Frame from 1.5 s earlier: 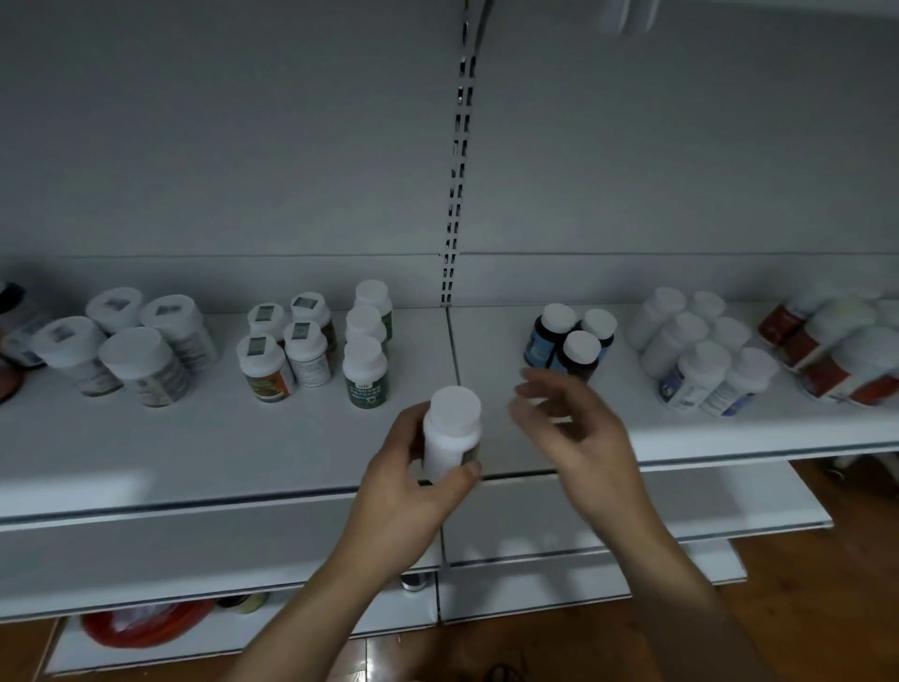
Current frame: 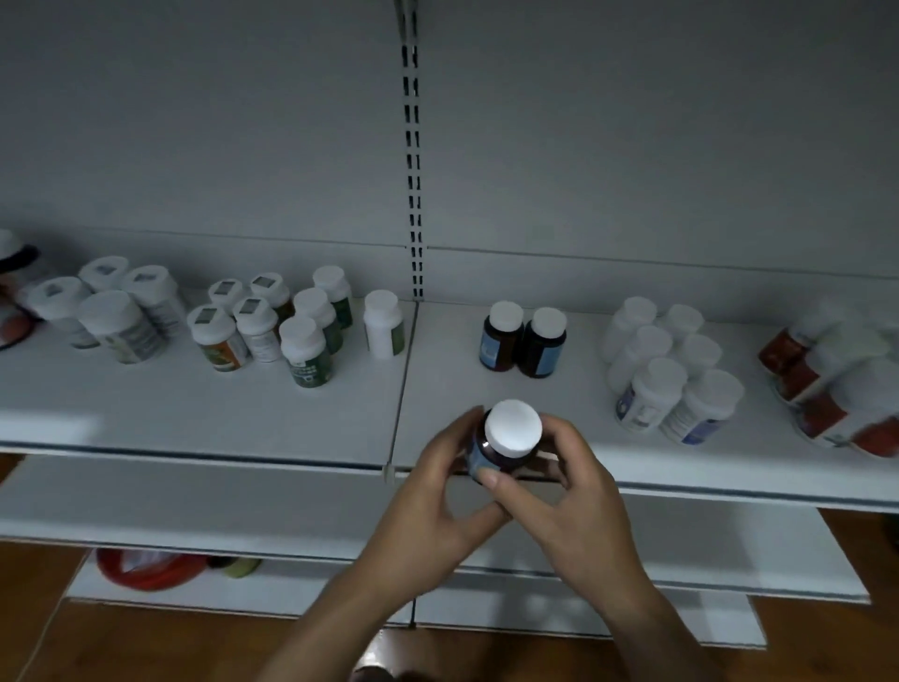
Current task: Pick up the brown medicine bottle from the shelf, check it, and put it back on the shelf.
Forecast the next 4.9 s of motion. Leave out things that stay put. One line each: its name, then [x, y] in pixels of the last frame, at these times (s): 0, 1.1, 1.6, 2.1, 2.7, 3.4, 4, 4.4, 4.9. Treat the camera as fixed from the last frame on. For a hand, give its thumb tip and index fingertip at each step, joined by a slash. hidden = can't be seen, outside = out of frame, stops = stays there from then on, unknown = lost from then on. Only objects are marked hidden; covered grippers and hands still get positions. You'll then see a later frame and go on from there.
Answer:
brown medicine bottle with blue label: [504, 440] [427, 558] [551, 543] [601, 505] [505, 506] [533, 446] [543, 434] [535, 416] [531, 414]
left hand: [513, 495]/[490, 407] [443, 624]/[433, 498] [637, 632]/[577, 483] [584, 562]/[573, 453] [471, 544]/[476, 440] [497, 432]/[505, 412] [516, 462]/[509, 394] [510, 447]/[508, 385] [480, 395]/[511, 396]
right hand: [477, 476]/[505, 421] [495, 500]/[438, 507] outside [657, 472]/[630, 457] [522, 514]/[521, 460] [530, 474]/[540, 405] [556, 428]/[553, 384] [542, 432]/[549, 371] [528, 428]/[547, 357]

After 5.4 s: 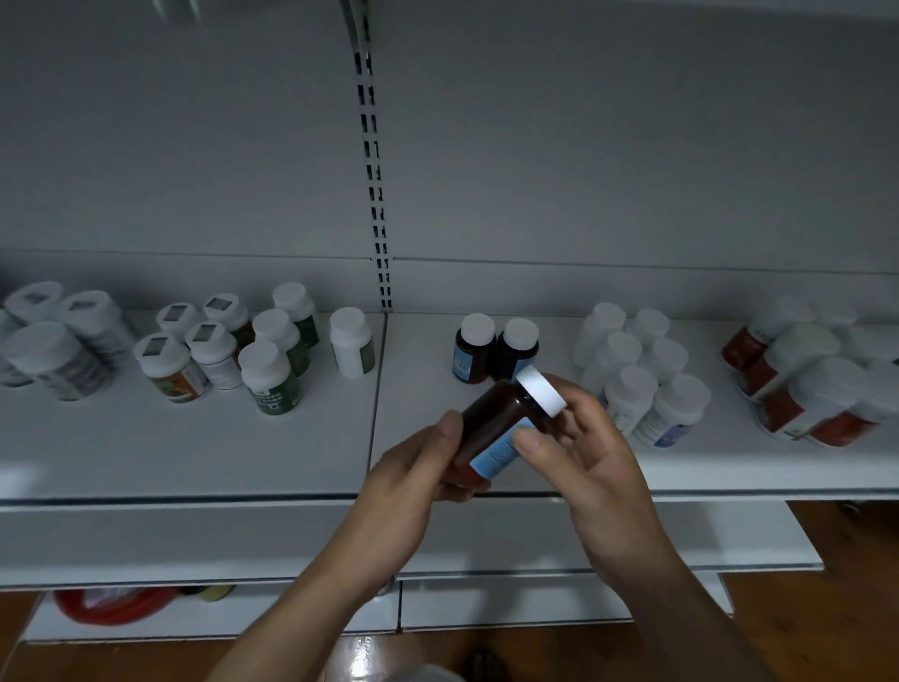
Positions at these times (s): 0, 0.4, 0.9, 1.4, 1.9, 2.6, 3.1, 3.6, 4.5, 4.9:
brown medicine bottle with blue label: [506, 426] [453, 425] [408, 443] [446, 341] [453, 336] stops
brown medicine bottle with blue label: [473, 349] [473, 349] [472, 349] [512, 429] [500, 467] [401, 578] [481, 535] [583, 488] [583, 444] [574, 447]
left hand: [456, 408]/[491, 434] [477, 453]/[452, 398] [433, 470]/[408, 422] [461, 366]/[438, 329] [424, 440]/[437, 387] [415, 608]/[396, 508] [526, 586]/[497, 455] [628, 534]/[603, 427] [544, 436]/[550, 406] [556, 444]/[539, 416]
right hand: [515, 438]/[520, 383] [458, 423]/[465, 377] [465, 353]/[480, 318] [501, 452]/[521, 386] [487, 493]/[508, 424] [340, 656]/[384, 534] [514, 469]/[448, 487] [597, 442]/[552, 452] [588, 466]/[584, 401] [578, 464]/[572, 400]

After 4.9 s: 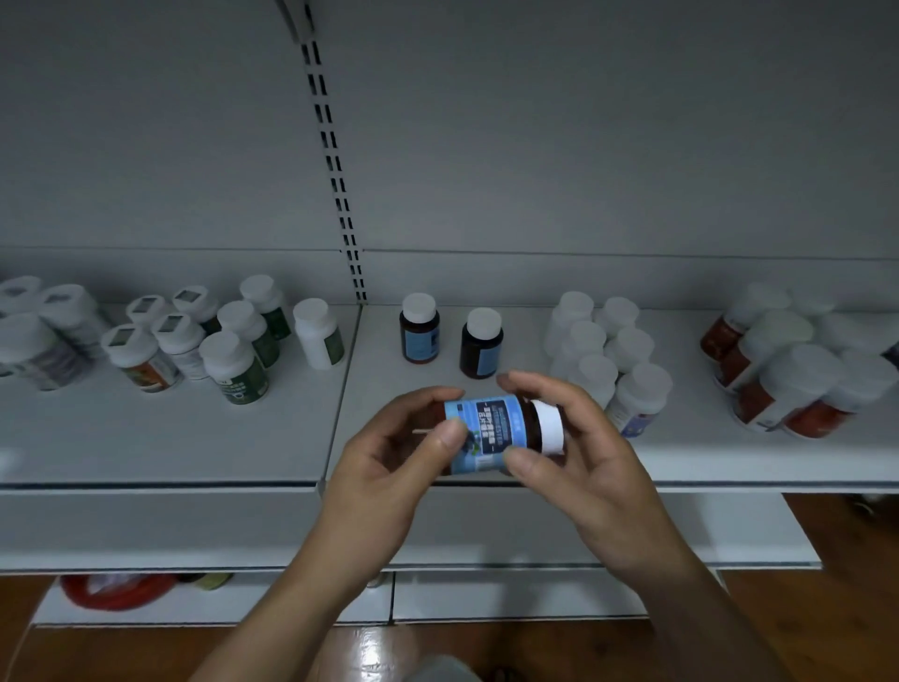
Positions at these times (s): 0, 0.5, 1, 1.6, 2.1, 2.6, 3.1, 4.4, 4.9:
brown medicine bottle with blue label: [499, 432] [500, 440] [501, 439] [486, 434] [442, 433] [402, 430] [418, 350] stops
brown medicine bottle with blue label: [480, 343] [480, 343] [480, 343] [480, 343] [480, 343] [483, 342] [500, 419] [451, 461] [500, 453]
left hand: [476, 428]/[468, 401] [468, 461]/[466, 398] [440, 418]/[485, 449] [483, 473]/[476, 419] [482, 458]/[453, 399] [430, 458]/[404, 404] [439, 377]/[403, 332] [451, 510]/[415, 407] [532, 509]/[495, 381]
right hand: [500, 448]/[501, 385] [506, 447]/[505, 397] [509, 431]/[520, 383] [481, 432]/[488, 397] [443, 438]/[451, 395] [460, 352]/[495, 312] [477, 438]/[505, 390] [491, 447]/[449, 439] [495, 437]/[445, 429]

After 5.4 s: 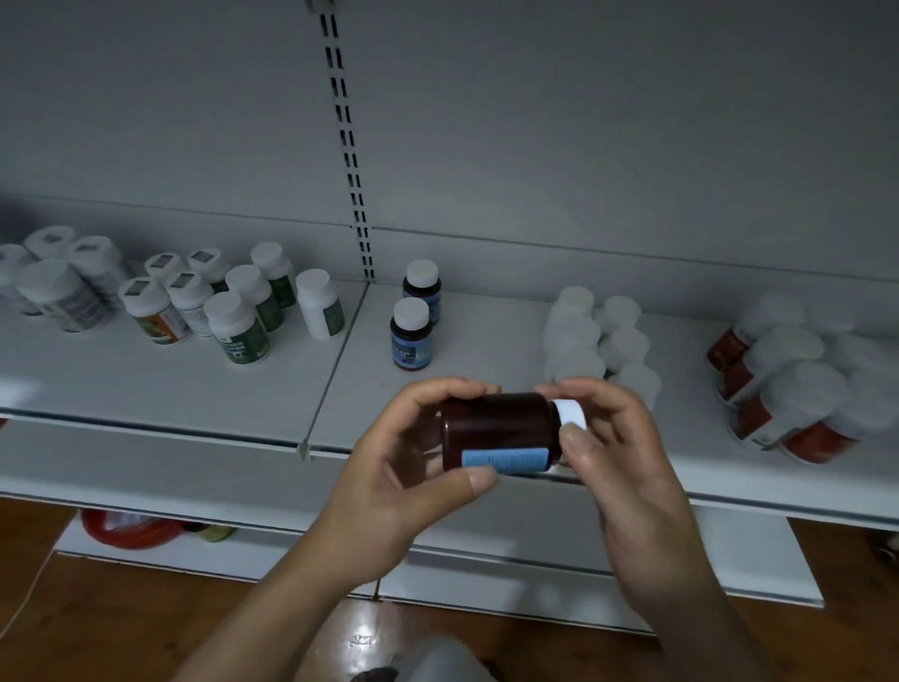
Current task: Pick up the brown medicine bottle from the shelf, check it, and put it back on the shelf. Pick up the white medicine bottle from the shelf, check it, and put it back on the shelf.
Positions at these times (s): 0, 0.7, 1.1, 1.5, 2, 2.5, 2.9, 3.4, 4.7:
brown medicine bottle with blue label: [510, 433] [558, 461] [518, 429] [511, 438] [548, 418] [554, 410] [572, 429] [554, 430] [405, 355]
white medicine bottle with purple label: [577, 368] [577, 368] [577, 368] [577, 368] [577, 368] [577, 368] [577, 368] [577, 368] [550, 412]
left hand: [489, 475]/[483, 400] [519, 453]/[518, 422] [489, 417]/[486, 386] [470, 412]/[479, 391] [531, 452]/[522, 373] [530, 428]/[525, 386] [505, 391]/[558, 448] [548, 486]/[547, 397] [419, 406]/[396, 363]
right hand: [562, 439]/[550, 393] [562, 486]/[564, 428] [514, 458]/[522, 393] [509, 465]/[521, 407] [556, 416]/[563, 374] [556, 433]/[575, 358] [576, 431]/[579, 368] [542, 444]/[565, 381] [547, 405]/[552, 364]

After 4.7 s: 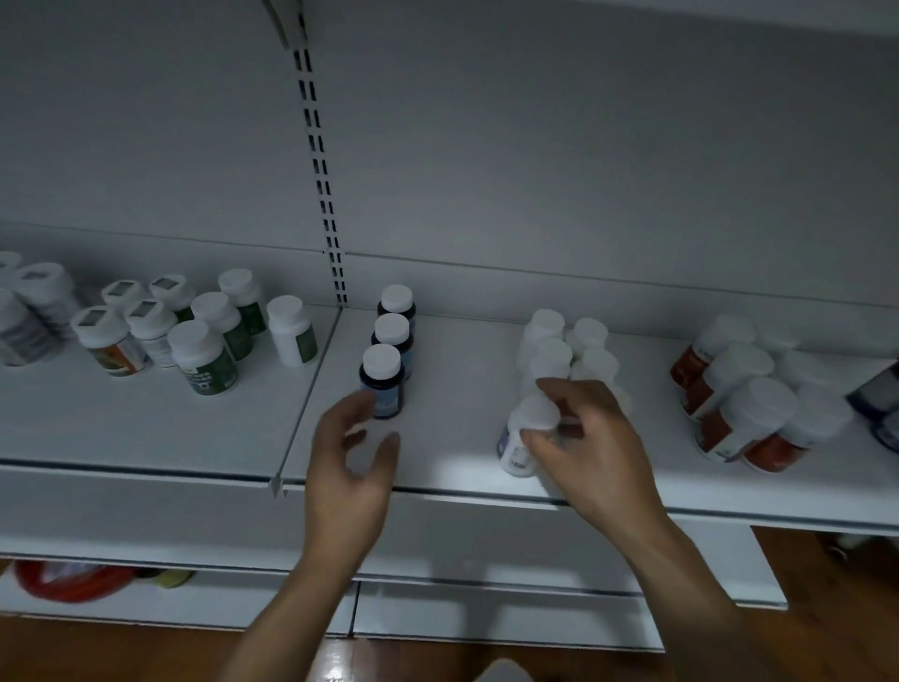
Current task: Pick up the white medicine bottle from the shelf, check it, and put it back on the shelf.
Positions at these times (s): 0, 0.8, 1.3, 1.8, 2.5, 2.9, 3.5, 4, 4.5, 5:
white medicine bottle with purple label: [528, 435] [539, 452] [519, 463] [526, 485] [619, 485] [671, 500] [711, 529] [686, 533] [650, 517] [566, 465]
left hand: [399, 433]/[374, 391] [560, 492]/[543, 408] [562, 503]/[514, 375] [584, 547]/[560, 428] [584, 501]/[568, 446] [639, 535]/[612, 449] [708, 545]/[656, 443] [671, 566]/[641, 463] [628, 546]/[595, 454] [546, 495]/[525, 450]
right hand: [526, 428]/[529, 387] [513, 493]/[538, 405] [556, 427]/[505, 426] [501, 456]/[480, 466] [613, 530]/[627, 438] [698, 535]/[677, 447] [737, 540]/[702, 490] [759, 540]/[670, 493] [697, 537]/[642, 475] [580, 476]/[576, 441]

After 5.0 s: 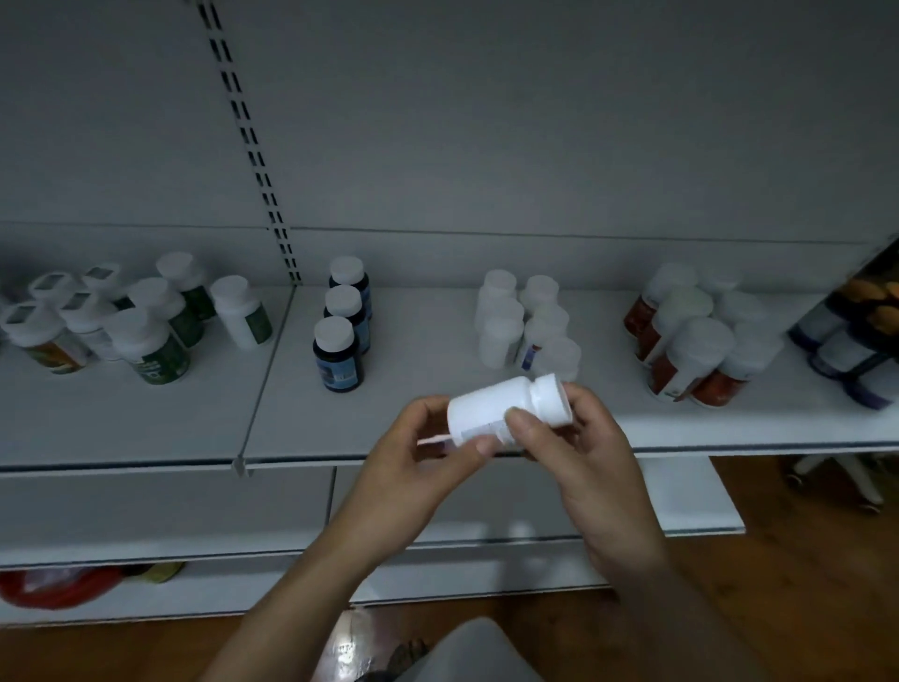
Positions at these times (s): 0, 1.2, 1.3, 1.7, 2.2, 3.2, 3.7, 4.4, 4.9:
white medicine bottle with purple label: [508, 412] [428, 313] stops
white medicine bottle with purple label: [500, 332] [492, 379] [495, 389] [459, 402] [446, 408] [537, 384] [508, 376] [526, 372] [515, 366]
left hand: [491, 442]/[473, 404] [450, 331]/[426, 300] [453, 326]/[428, 296] [439, 444]/[447, 370] [465, 444]/[447, 368] [566, 410]/[529, 321] [493, 368]/[487, 354] [509, 392]/[489, 341] [504, 373]/[480, 339]
right hand: [518, 420]/[520, 389] [481, 366]/[493, 326] [483, 376]/[492, 335] [449, 399]/[459, 355] [411, 439]/[434, 359] [541, 355]/[501, 369] [536, 397]/[530, 338] [545, 384]/[541, 329] [556, 371]/[543, 325]

